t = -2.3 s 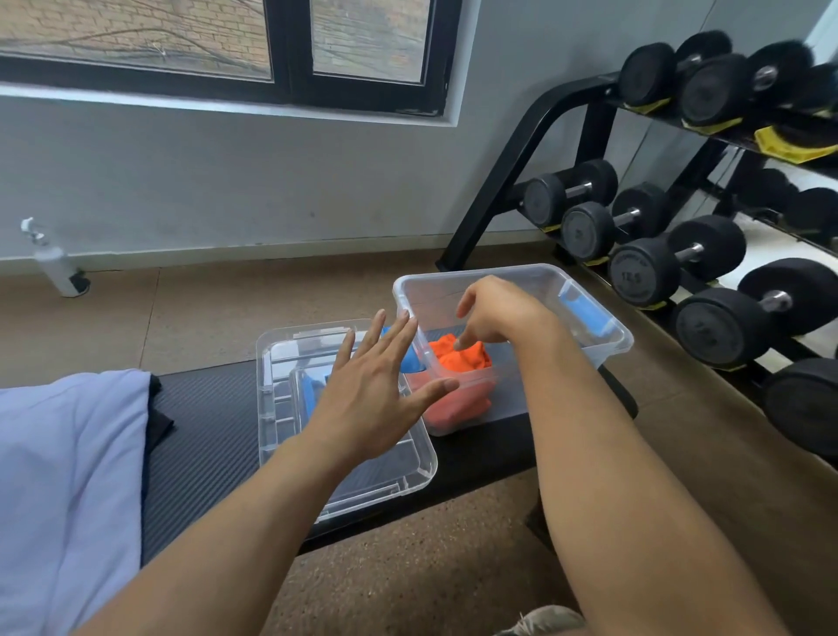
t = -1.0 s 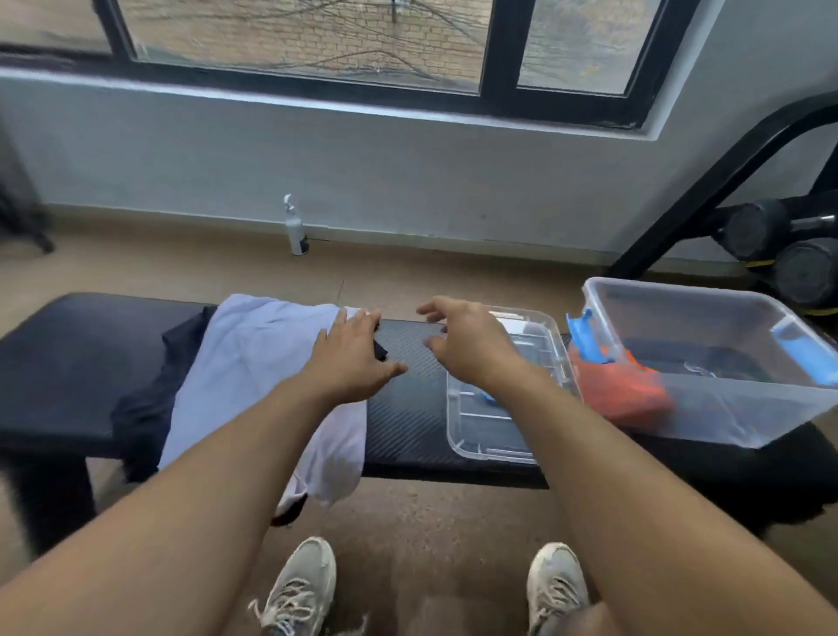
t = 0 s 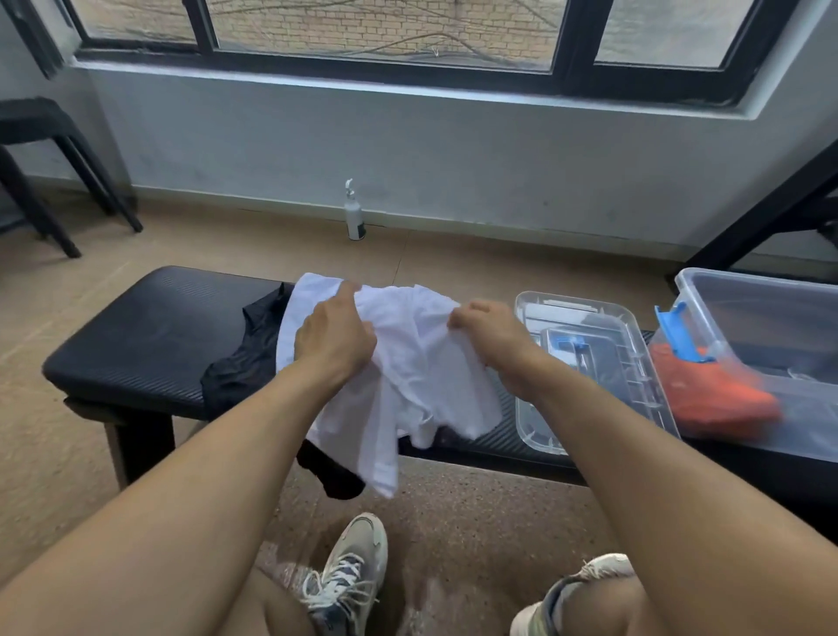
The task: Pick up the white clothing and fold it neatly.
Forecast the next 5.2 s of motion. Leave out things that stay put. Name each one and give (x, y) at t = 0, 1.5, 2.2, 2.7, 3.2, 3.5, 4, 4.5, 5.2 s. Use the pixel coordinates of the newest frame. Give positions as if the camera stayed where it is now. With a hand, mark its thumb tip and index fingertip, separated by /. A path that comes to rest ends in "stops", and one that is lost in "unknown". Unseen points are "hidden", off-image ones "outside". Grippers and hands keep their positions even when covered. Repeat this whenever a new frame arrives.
white shirt: (399, 367) (460, 363) (463, 364) (430, 356) (411, 345) (410, 364) (431, 341) (425, 313) (448, 382)
left hand: (357, 322)/(355, 282) (459, 435)/(468, 397) (491, 405)/(488, 352) (410, 287)/(420, 305) (345, 256)/(346, 324) (384, 265)/(376, 312) (363, 278)/(349, 290) (322, 251)/(319, 259) (381, 280)/(385, 306)
right hand: (452, 324)/(456, 326) (568, 423)/(581, 392) (550, 378)/(565, 376) (468, 310)/(465, 270) (466, 302)/(471, 295) (405, 361)/(415, 343) (490, 281)/(502, 285) (580, 265)/(566, 250) (479, 288)/(491, 264)

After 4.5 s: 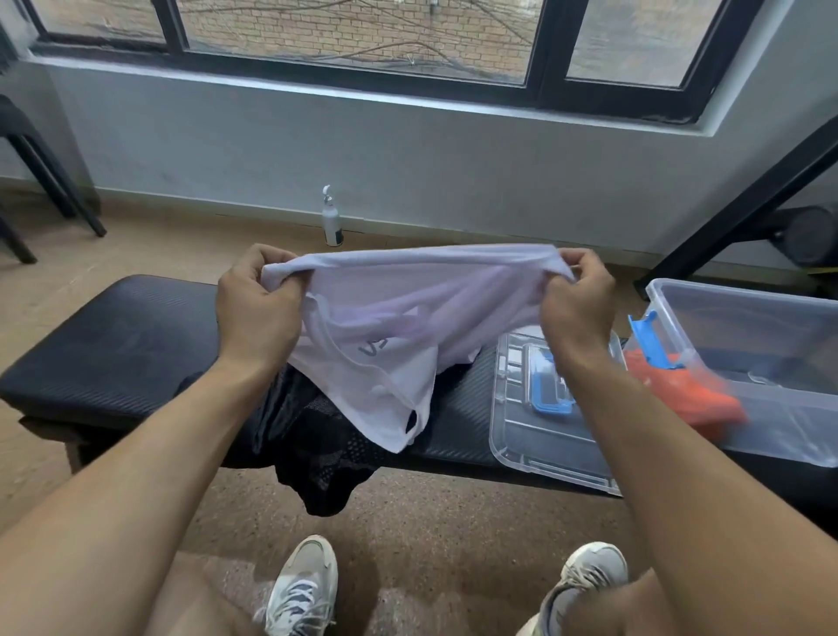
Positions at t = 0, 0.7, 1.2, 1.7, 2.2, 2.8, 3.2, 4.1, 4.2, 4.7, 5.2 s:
white shirt: (406, 321) (421, 389) (438, 405) (446, 390) (443, 406) (449, 413) (450, 401) (379, 392) (362, 400) (363, 405) (402, 414)
left hand: (304, 263)/(301, 271) (364, 291)/(369, 317) (436, 401)/(419, 353) (386, 318)/(381, 328) (393, 306)/(407, 325) (410, 319)/(432, 348) (411, 297)/(419, 326) (291, 256)/(303, 280) (290, 258)/(302, 281) (243, 275)/(256, 300) (277, 278)/(292, 292)
right hand: (559, 276)/(546, 262) (462, 299)/(473, 275) (456, 310)/(463, 317) (509, 300)/(532, 289) (451, 356)/(421, 332) (413, 335)/(433, 337) (425, 344)/(450, 339) (484, 383)/(473, 384) (439, 416)/(438, 423) (479, 354)/(516, 368) (512, 342)/(514, 294)

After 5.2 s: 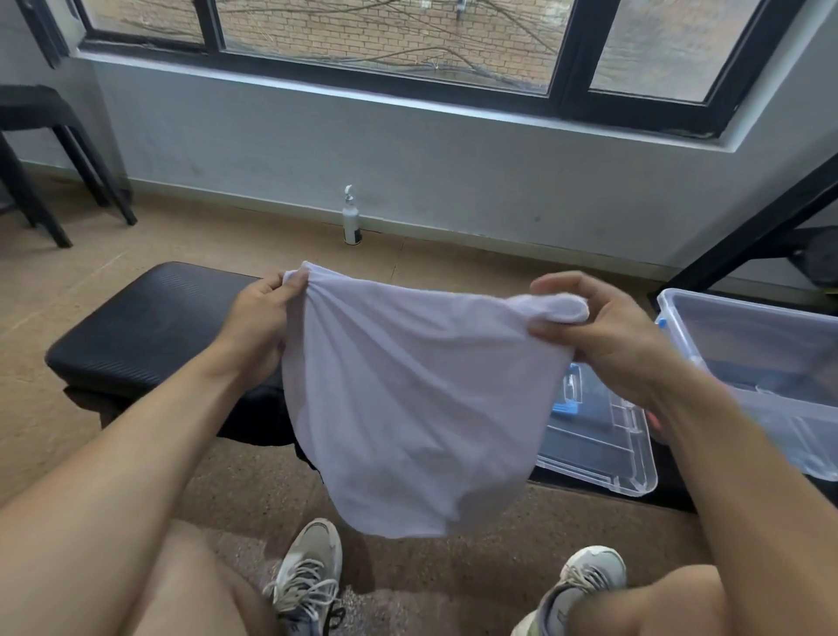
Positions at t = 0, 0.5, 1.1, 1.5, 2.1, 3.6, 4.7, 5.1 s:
white shirt: (419, 400) (417, 397) (413, 420) (355, 439) (410, 435) (439, 426) (388, 375) (448, 374)
left hand: (309, 269)/(321, 282) (320, 275)/(328, 290) (328, 299)/(331, 301) (380, 318)/(357, 314) (415, 357)/(417, 326) (418, 359)/(401, 366) (359, 238)/(351, 245) (341, 263)/(330, 274)
right hand: (525, 337)/(530, 294) (548, 311)/(556, 297) (527, 364)/(520, 359) (403, 505)/(351, 537) (428, 379)/(442, 367) (465, 353)/(474, 345) (430, 422)/(425, 410) (517, 361)/(515, 341)

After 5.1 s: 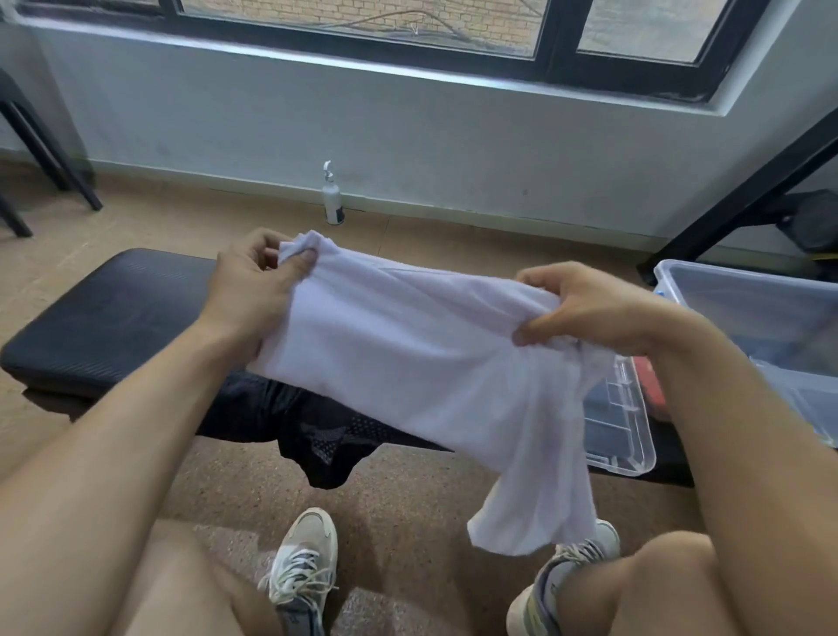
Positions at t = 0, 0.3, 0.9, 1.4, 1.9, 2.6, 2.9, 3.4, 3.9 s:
white shirt: (439, 361) (412, 369) (414, 370) (406, 370) (410, 360) (402, 344) (395, 343) (432, 309) (413, 345)
left hand: (316, 244)/(305, 257) (288, 291)/(275, 300) (273, 294)/(262, 296) (271, 294)/(258, 296) (267, 295)/(256, 296) (246, 284)/(240, 297) (247, 289)/(245, 304) (262, 285)/(262, 300) (275, 296)/(268, 312)
right hand: (512, 344)/(509, 323) (494, 328)/(486, 304) (548, 388)/(554, 386) (486, 442)/(517, 411) (552, 317)/(558, 327) (525, 340)/(546, 316) (556, 384)/(536, 368) (606, 252)/(586, 242) (607, 364)/(579, 372)

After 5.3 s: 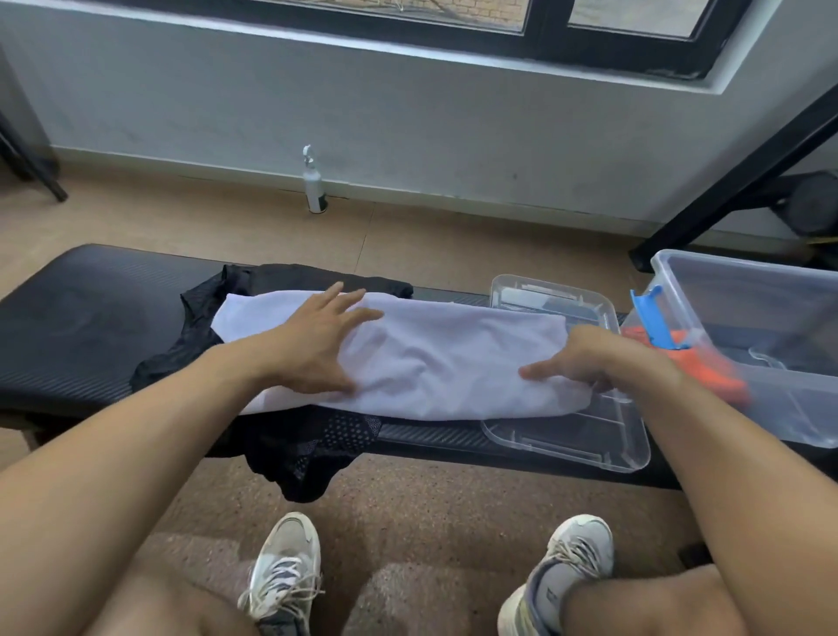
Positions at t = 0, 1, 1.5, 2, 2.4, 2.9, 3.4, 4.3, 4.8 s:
white shirt: (412, 357) (422, 359) (359, 377) (350, 362) (346, 361) (346, 363) (476, 365) (443, 391) (441, 386)
left hand: (355, 386)/(380, 311) (343, 369)/(350, 319) (335, 258)/(350, 316) (318, 333)/(294, 321) (283, 339)/(258, 280) (299, 325)/(276, 275) (340, 324)/(337, 279) (418, 385)/(410, 345) (431, 366)/(417, 319)
right hand: (520, 372)/(570, 369) (562, 297)/(562, 294) (356, 324)/(374, 279) (385, 378)/(372, 335) (399, 367)/(401, 324) (380, 379)/(402, 349) (515, 337)/(492, 295) (445, 381)/(483, 385) (434, 380)/(456, 376)

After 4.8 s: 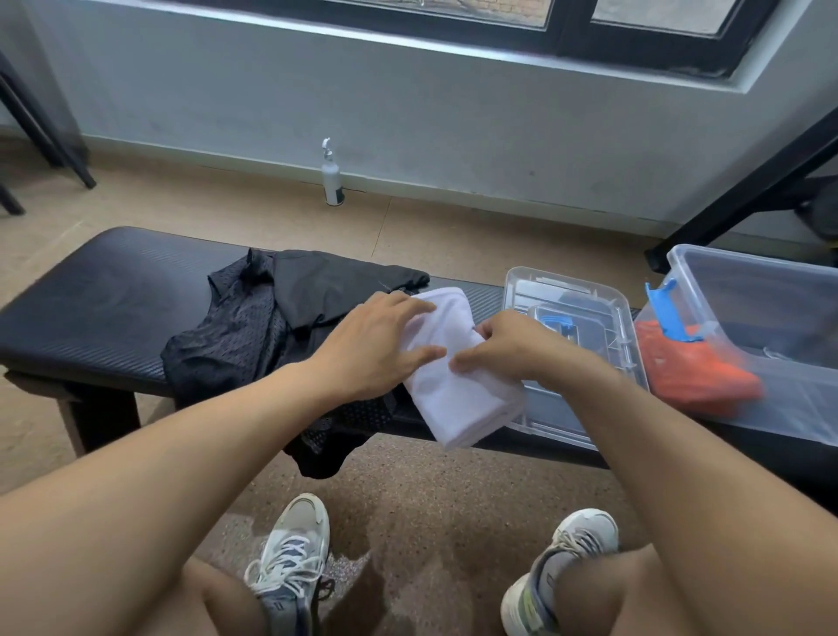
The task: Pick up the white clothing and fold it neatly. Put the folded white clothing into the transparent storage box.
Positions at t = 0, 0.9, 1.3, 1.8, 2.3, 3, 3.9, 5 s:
white shirt: (456, 370) (446, 363) (471, 328) (612, 260) (795, 320) (726, 339) (714, 360) (730, 343)
left hand: (447, 348)/(434, 304) (438, 345)/(446, 322) (462, 358)/(458, 297) (579, 270)/(554, 238) (737, 318)/(713, 260) (725, 331)/(698, 269) (728, 336)/(694, 275) (729, 336)/(678, 278)
right hand: (449, 364)/(470, 361) (446, 330)/(440, 295) (480, 283)/(479, 279) (633, 249)/(675, 208) outside (748, 308)/(745, 295) (736, 364)/(706, 315) (740, 359)/(722, 326)

